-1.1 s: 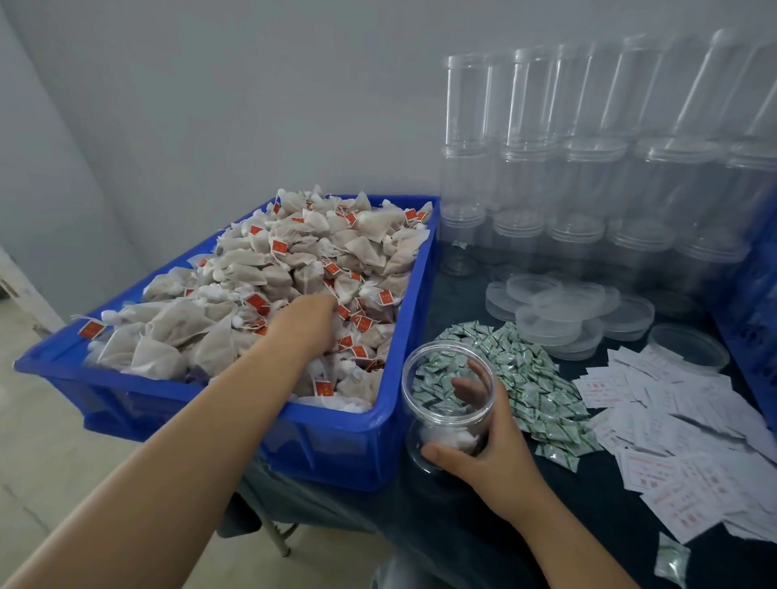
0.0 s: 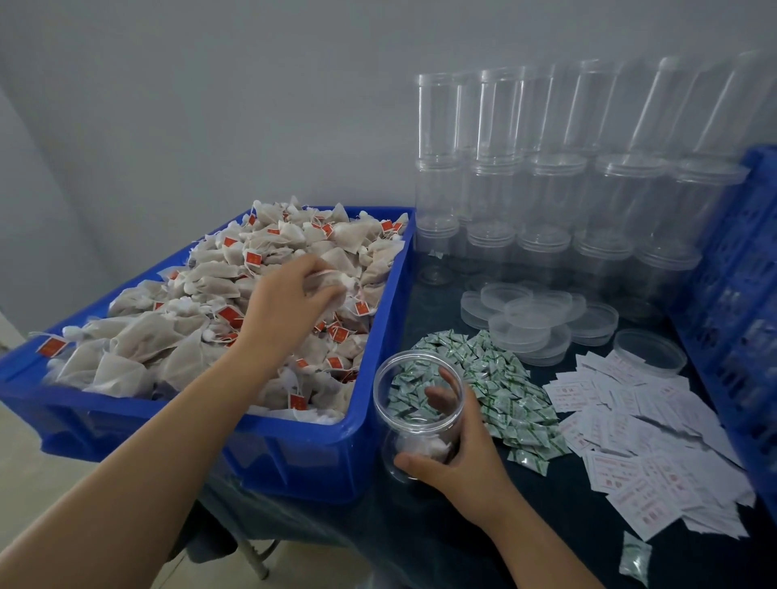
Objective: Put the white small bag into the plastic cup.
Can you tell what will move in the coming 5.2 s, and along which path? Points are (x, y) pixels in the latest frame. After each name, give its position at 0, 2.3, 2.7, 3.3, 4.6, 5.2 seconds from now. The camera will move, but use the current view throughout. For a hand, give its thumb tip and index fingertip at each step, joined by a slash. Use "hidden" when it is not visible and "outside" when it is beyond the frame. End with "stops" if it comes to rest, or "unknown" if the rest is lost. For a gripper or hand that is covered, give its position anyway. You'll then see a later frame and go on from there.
white tea bag with red tag: (331, 278) hidden hidden (426, 445) stops

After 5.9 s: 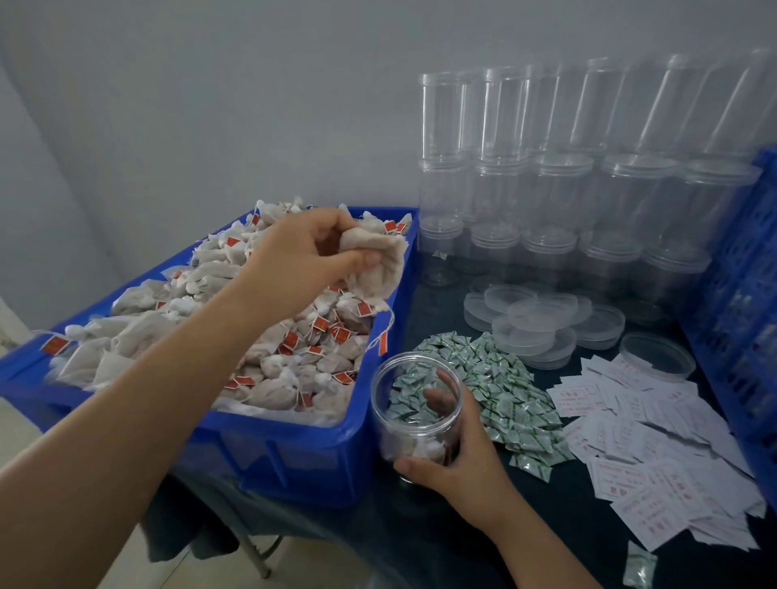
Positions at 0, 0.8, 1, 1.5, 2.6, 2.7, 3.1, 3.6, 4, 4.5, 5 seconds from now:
white tea bag with red tag: (375, 261) (428, 383) (435, 398) (434, 422) (413, 432) stops
white tea bag with red tag: hidden hidden hidden hidden hidden hidden hidden (281, 392) (285, 390) (289, 371) (412, 344)
left hand: (380, 255)/(372, 241) (434, 374)/(412, 364) (421, 373)/(415, 368) (430, 388)/(426, 399) (444, 394)/(452, 410) (433, 361)/(446, 371) (317, 383)/(318, 362) (294, 394)/(308, 382) (306, 399)/(301, 382) (329, 348)/(332, 335) (420, 338)/(418, 328)

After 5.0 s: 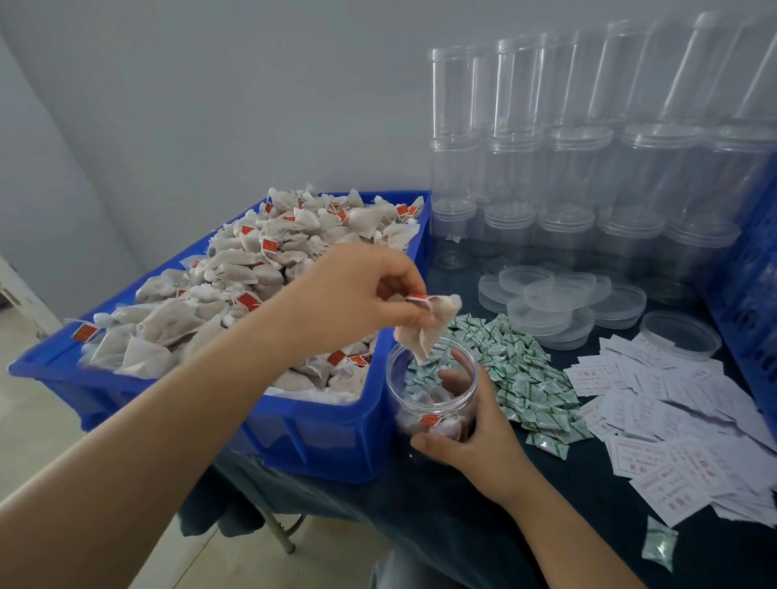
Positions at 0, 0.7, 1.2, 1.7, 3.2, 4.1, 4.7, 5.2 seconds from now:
clear plastic cup: (432, 395) (438, 400) (440, 404) (438, 399) (432, 395) (433, 394) (443, 403) (444, 411)
white tea bag with red tag: (426, 323) (447, 378) (445, 394) (444, 400) (438, 391) hidden hidden hidden
white tea bag with red tag: hidden hidden hidden hidden (322, 345) (434, 359) (444, 391) (441, 403)
left hand: (433, 317)/(431, 307) (449, 358)/(443, 360) (451, 366)/(439, 375) (443, 382)/(458, 395) (324, 342)/(329, 322) (439, 358)/(440, 345) (447, 368)/(451, 375) (465, 380)/(452, 390)
right hand: (410, 454)/(445, 353) (404, 443)/(446, 348) (403, 445)/(448, 346) (403, 445)/(443, 349) (409, 452)/(445, 351) (408, 443)/(439, 353) (416, 429)/(447, 343) (438, 403)/(445, 350)

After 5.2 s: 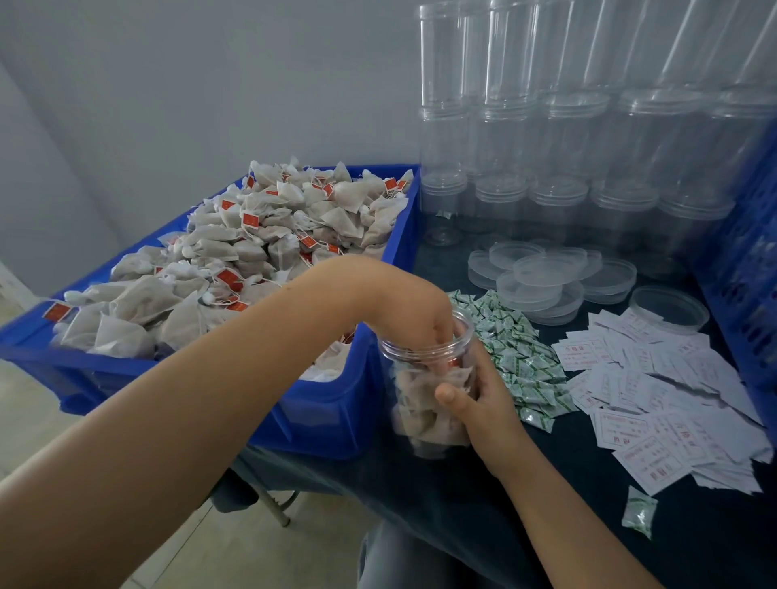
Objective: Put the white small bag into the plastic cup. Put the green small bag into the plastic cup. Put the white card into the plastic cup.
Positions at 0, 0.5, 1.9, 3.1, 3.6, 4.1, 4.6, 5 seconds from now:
clear plastic cup: (429, 386) (425, 382) (579, 397) (572, 410) (561, 395) (561, 395) (588, 395) (587, 393)
white tea bag with red tag: (425, 379) (426, 380) (577, 403) stops
small green packet: hidden hidden (483, 344) hidden (594, 394) stops
left hand: (450, 355)/(436, 365) (445, 357)/(443, 373) (487, 359)/(474, 346) (578, 362)/(582, 379) (673, 308)/(667, 310) (632, 389)/(619, 359) (626, 390)/(627, 374) (638, 373)/(619, 365)
right hand: (421, 378)/(431, 325) (405, 420)/(432, 318) (545, 462)/(579, 360) (539, 451)/(567, 362) (526, 456)/(573, 361) (526, 451)/(573, 354) (554, 446)/(595, 362) (553, 441)/(599, 357)

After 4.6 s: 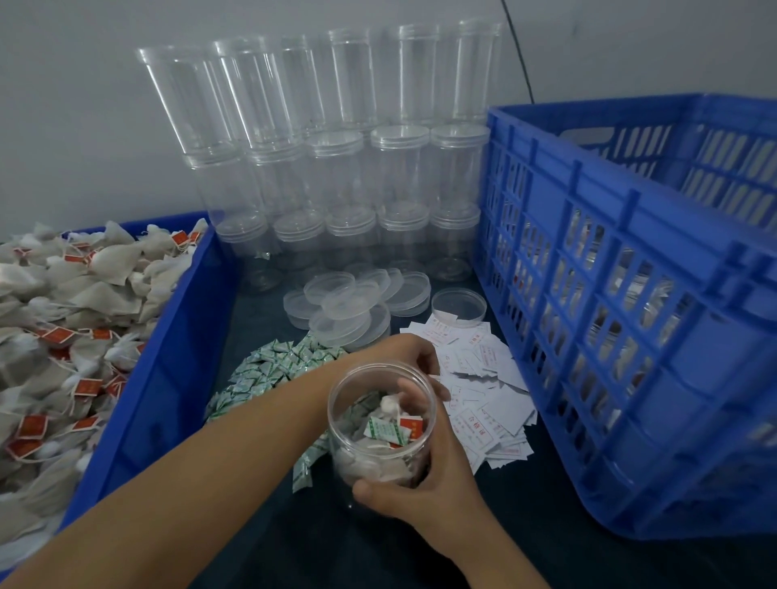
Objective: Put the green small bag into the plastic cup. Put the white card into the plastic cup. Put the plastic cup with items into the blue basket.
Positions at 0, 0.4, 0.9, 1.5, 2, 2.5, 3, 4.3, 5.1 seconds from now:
clear plastic cup: (381, 430) (378, 429) (373, 431) (372, 430) (375, 434) (376, 438) (357, 446) outside (716, 264)
white card with red print: hidden hidden (431, 363) (413, 328) (362, 406) (377, 422) (362, 439) stops
left hand: (437, 394)/(434, 381) (442, 376)/(426, 374) (430, 362)/(432, 354) (407, 316)/(405, 318) (372, 379)/(359, 385) (380, 386)/(366, 386) (355, 364)/(339, 361) (364, 369)/(377, 383) (511, 306)/(528, 317)
right hand: (353, 502)/(387, 391) (350, 498)/(387, 386) (343, 494)/(378, 389) (346, 500)/(380, 387) (346, 499)/(377, 394) (347, 505)/(375, 392) (335, 530)/(388, 357) outside (717, 280)/(689, 231)

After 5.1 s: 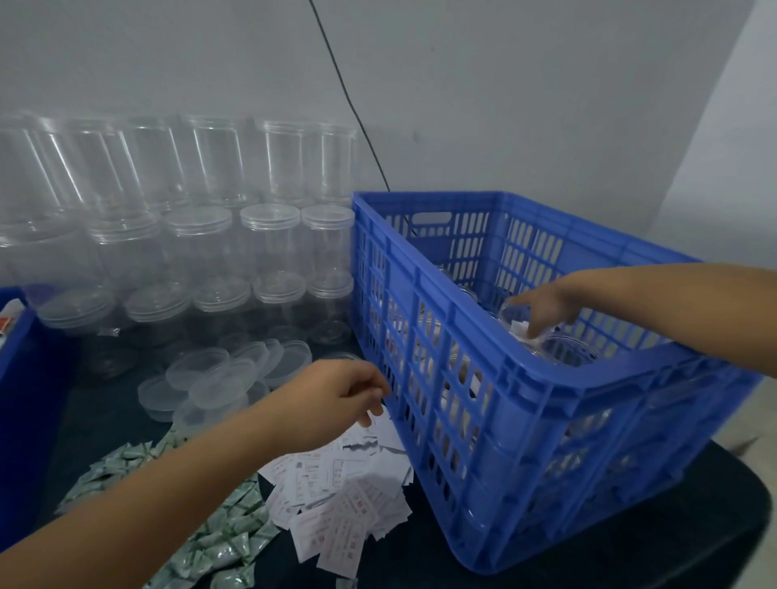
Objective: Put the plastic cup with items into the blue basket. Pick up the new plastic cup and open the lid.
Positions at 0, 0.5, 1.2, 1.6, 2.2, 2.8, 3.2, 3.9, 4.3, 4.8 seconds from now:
clear plastic cup: (274, 253) (274, 253) (274, 253) (272, 252) (228, 274) (174, 432) (141, 452) (164, 445) (146, 426) (115, 421)
translucent round plastic lid: (270, 215) (270, 215) (270, 215) (270, 215) (230, 219) (213, 427) (160, 416) (198, 412) (207, 412) (215, 343)
left hand: (378, 387)/(392, 397) (320, 417)/(332, 429) (121, 434)/(132, 453) (129, 432)/(144, 445) (116, 410)/(108, 376) (149, 480)/(149, 378) (157, 512)/(133, 408) (159, 518)/(153, 405) (140, 481)/(131, 380) (133, 453)/(96, 383)
right hand: (527, 335)/(507, 296) (528, 301)/(512, 286) (231, 192)/(249, 162) (241, 232)/(281, 193) (173, 230)/(224, 206) (179, 382)/(180, 455) (125, 441)/(118, 385) (156, 371)/(180, 308) (172, 369)/(182, 424) (179, 371)/(196, 300)

